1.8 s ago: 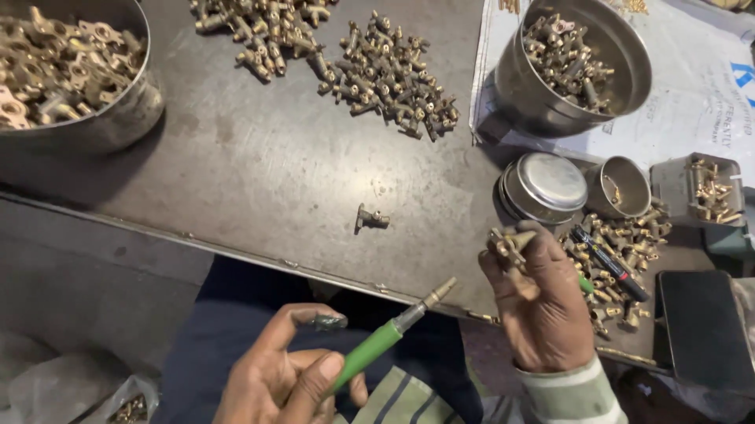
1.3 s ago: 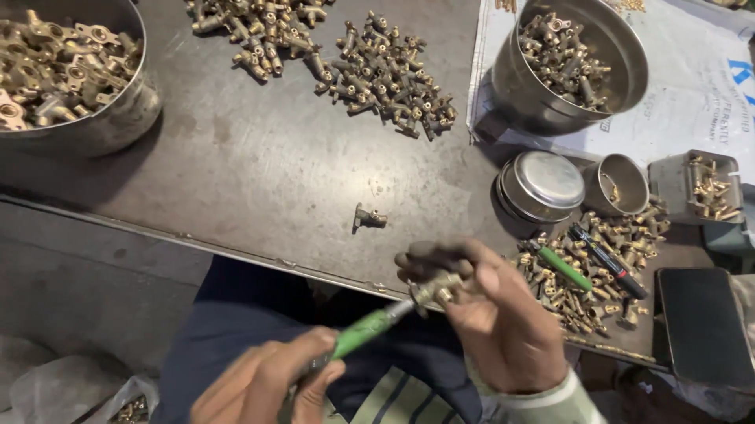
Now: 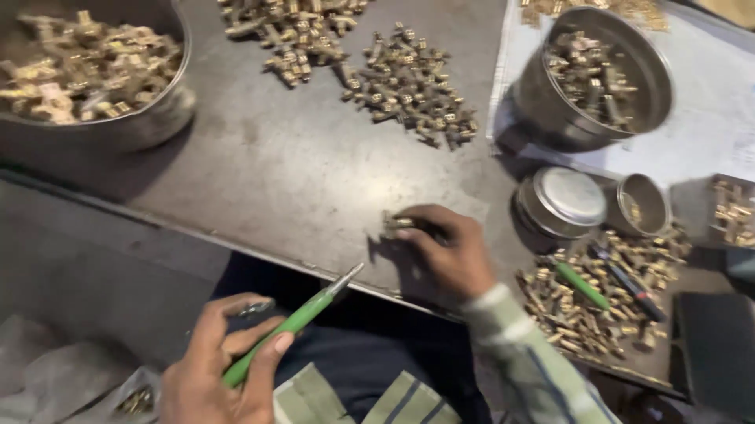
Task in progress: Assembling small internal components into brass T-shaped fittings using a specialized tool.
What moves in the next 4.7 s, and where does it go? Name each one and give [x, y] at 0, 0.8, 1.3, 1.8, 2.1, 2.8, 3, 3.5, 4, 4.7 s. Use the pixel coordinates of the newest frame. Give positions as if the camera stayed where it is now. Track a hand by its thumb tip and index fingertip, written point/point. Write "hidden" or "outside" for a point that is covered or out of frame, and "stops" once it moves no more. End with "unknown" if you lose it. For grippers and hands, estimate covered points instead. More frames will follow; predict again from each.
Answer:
green-handled tool: [293, 324] [340, 356] [333, 335] [374, 357] [449, 340] [447, 367] [446, 367] [449, 374] [372, 320] [360, 329]
brass T-shaped fitting: [398, 225] [414, 317] [384, 302] [413, 378] hidden hidden hidden hidden [426, 325] [449, 286]
left hand: [282, 328]/[257, 299] [332, 371]/[324, 314] [310, 353]/[302, 332] [354, 357]/[360, 311] [361, 367]/[355, 309] [368, 363]/[391, 302] [364, 358]/[396, 299] [368, 356]/[389, 296] [348, 335]/[330, 301] [340, 332]/[326, 303]
right hand: [398, 236]/[400, 219] [423, 314]/[410, 314] [420, 284]/[411, 269] [421, 324]/[394, 316] [452, 332]/[434, 310] [448, 364]/[431, 334] [447, 363]/[424, 332] [450, 352]/[420, 328] [425, 295]/[415, 282] [476, 284]/[448, 262]

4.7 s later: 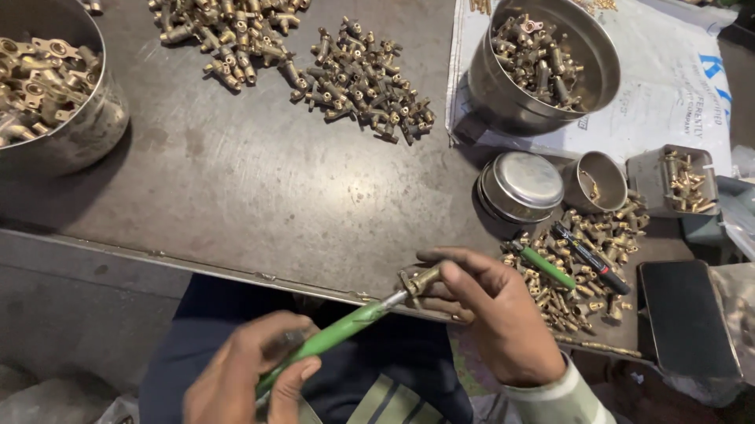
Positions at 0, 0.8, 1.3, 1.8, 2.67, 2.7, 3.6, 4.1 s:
green-handled tool: [330, 337] [351, 341] [348, 350] [343, 336] [358, 357] [360, 357] [322, 349] [291, 320]
brass T-shaped fitting: [420, 284] [422, 286] [443, 276] [420, 292] [459, 269] [439, 290] [415, 304] hidden
left hand: [309, 343]/[292, 314] [339, 349]/[317, 324] [334, 362]/[326, 320] [322, 359]/[310, 327] [330, 364]/[329, 329] [332, 365]/[328, 329] [318, 360]/[298, 321] [310, 348]/[269, 281]
right hand: [448, 279]/[420, 259] [443, 282]/[430, 269] [453, 273]/[441, 269] [448, 279]/[417, 261] [501, 261]/[480, 250] [487, 269]/[468, 257] [435, 295]/[419, 287] [540, 150]/[508, 147]

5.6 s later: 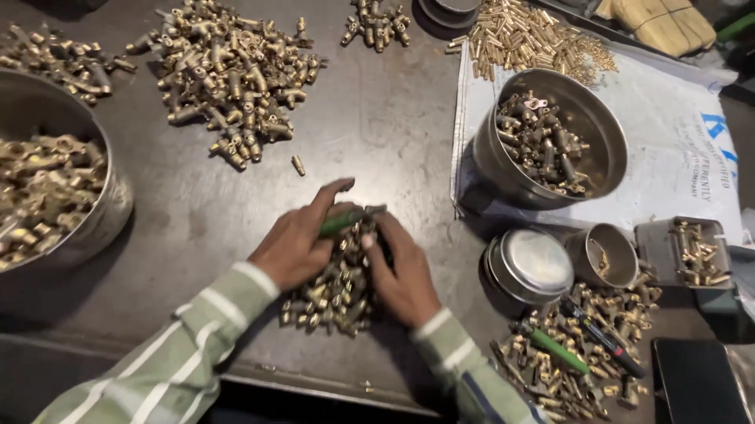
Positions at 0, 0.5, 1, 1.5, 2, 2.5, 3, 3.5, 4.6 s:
green-handled tool: [339, 221] [222, 267] [157, 408] outside outside outside outside [295, 403] outside
pile of brass fittings: [337, 280] [317, 317] stops
brass T-shaped fitting: hidden [255, 326] [255, 326] [259, 299] [240, 336] [242, 357] [279, 355] [347, 413] outside
left hand: [324, 238]/[349, 179] [220, 292]/[192, 212] outside/[98, 401] outside/[81, 417] outside outside outside/[142, 389] outside/[272, 356] outside/[357, 397]
right hand: [369, 240]/[378, 214] [367, 202]/[369, 192] [292, 161]/[301, 153] [244, 292]/[250, 279] [217, 369]/[220, 337] [233, 386]/[213, 360] [277, 381]/[279, 351] outside outside

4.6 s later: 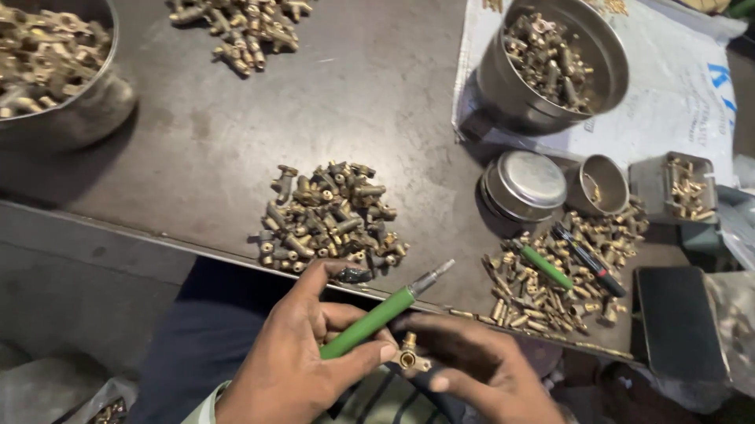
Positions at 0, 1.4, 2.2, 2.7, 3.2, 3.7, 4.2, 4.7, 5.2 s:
green-handled tool: [377, 318] [341, 353] [331, 360] [324, 376] [333, 351] [339, 356] [338, 350] [345, 361] [341, 379]
brass T-shaped fitting: [409, 357] [424, 327] [407, 324] [398, 321] [398, 303] [412, 311] [441, 293] [415, 314] [410, 335]
left hand: [388, 350]/[364, 282] [316, 374]/[326, 331] [305, 387]/[308, 354] [317, 384]/[301, 338] [316, 355]/[314, 322] [330, 362]/[323, 323] [331, 361]/[311, 335] [325, 368]/[317, 338] [320, 388]/[312, 349]
right hand: [435, 382]/[420, 320] [439, 330]/[422, 319] [421, 337]/[404, 317] [412, 326]/[404, 290] [411, 311]/[404, 285] [429, 304]/[416, 300] [466, 292]/[441, 267] [430, 310]/[402, 285] [428, 339]/[419, 319]

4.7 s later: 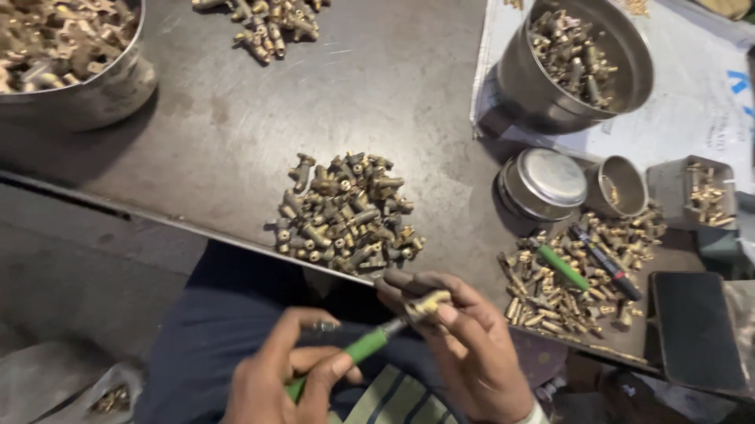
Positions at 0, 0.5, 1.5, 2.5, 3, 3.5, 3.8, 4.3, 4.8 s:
green-handled tool: [356, 351] [352, 369] [293, 343] [350, 378] [362, 369] [363, 375] [363, 374] [359, 369] [352, 361]
small brass pin: hidden hidden [381, 296] [420, 321] [427, 319] [432, 318] [421, 314] [411, 308] [399, 296]
brass T-shaped fitting: [426, 306] [419, 329] [445, 267] [388, 410] [391, 404] [394, 414] [393, 418] [381, 390] [383, 396]
left hand: [337, 357]/[329, 327] [330, 376]/[323, 338] [291, 353]/[263, 319] [365, 402]/[333, 346] [373, 394]/[348, 341] [380, 396]/[353, 345] [378, 401]/[349, 352] [379, 392]/[340, 345] [367, 389]/[337, 347]
right hand: [446, 301]/[416, 276] [442, 330]/[433, 310] [457, 264]/[458, 252] [400, 412]/[391, 396] [399, 410]/[388, 397] [401, 419]/[391, 402] [399, 416]/[389, 405] [399, 404]/[402, 386] [456, 367]/[456, 376]

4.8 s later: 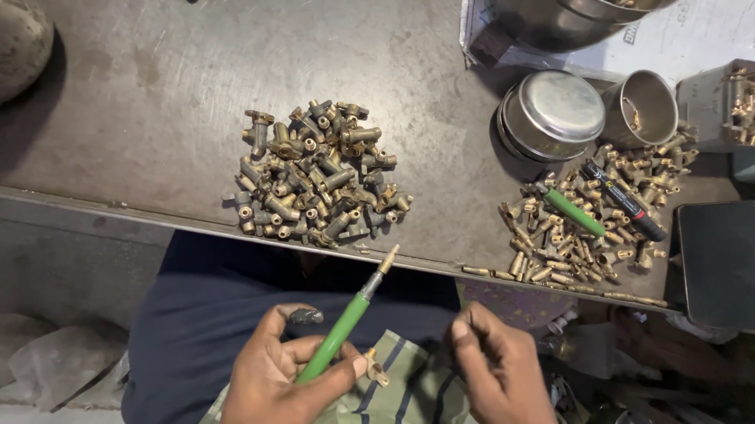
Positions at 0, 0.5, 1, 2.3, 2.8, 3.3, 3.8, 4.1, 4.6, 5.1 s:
green-handled tool: [339, 333] [339, 340] [322, 352] [351, 360] [349, 355] [339, 344] [202, 308] [174, 308] [214, 310] [183, 334]
small brass pin: [388, 259] [402, 270] [396, 292] [400, 342] [345, 298] [292, 257] [242, 219] [211, 235] [266, 232] [270, 242]
brass T-shaped fitting: [374, 369] [394, 372] [400, 366] [415, 334] [423, 325] [407, 295] [234, 187] [155, 161] stops
left hand: [355, 363]/[322, 318] [357, 366]/[323, 317] [338, 357]/[301, 319] [330, 383]/[322, 354] [319, 380]/[309, 338] [320, 356]/[298, 315] [176, 334]/[164, 304] [155, 342]/[153, 326] [193, 329]/[173, 301] [198, 337]/[153, 304]
right hand: [454, 335]/[454, 343] [404, 395]/[396, 357] [408, 374]/[406, 345] [427, 359]/[420, 332] [440, 315]/[433, 304] [432, 292]/[426, 274] [208, 170]/[219, 148] [232, 185]/[235, 164] [277, 240]/[281, 212] [290, 231]/[294, 213]

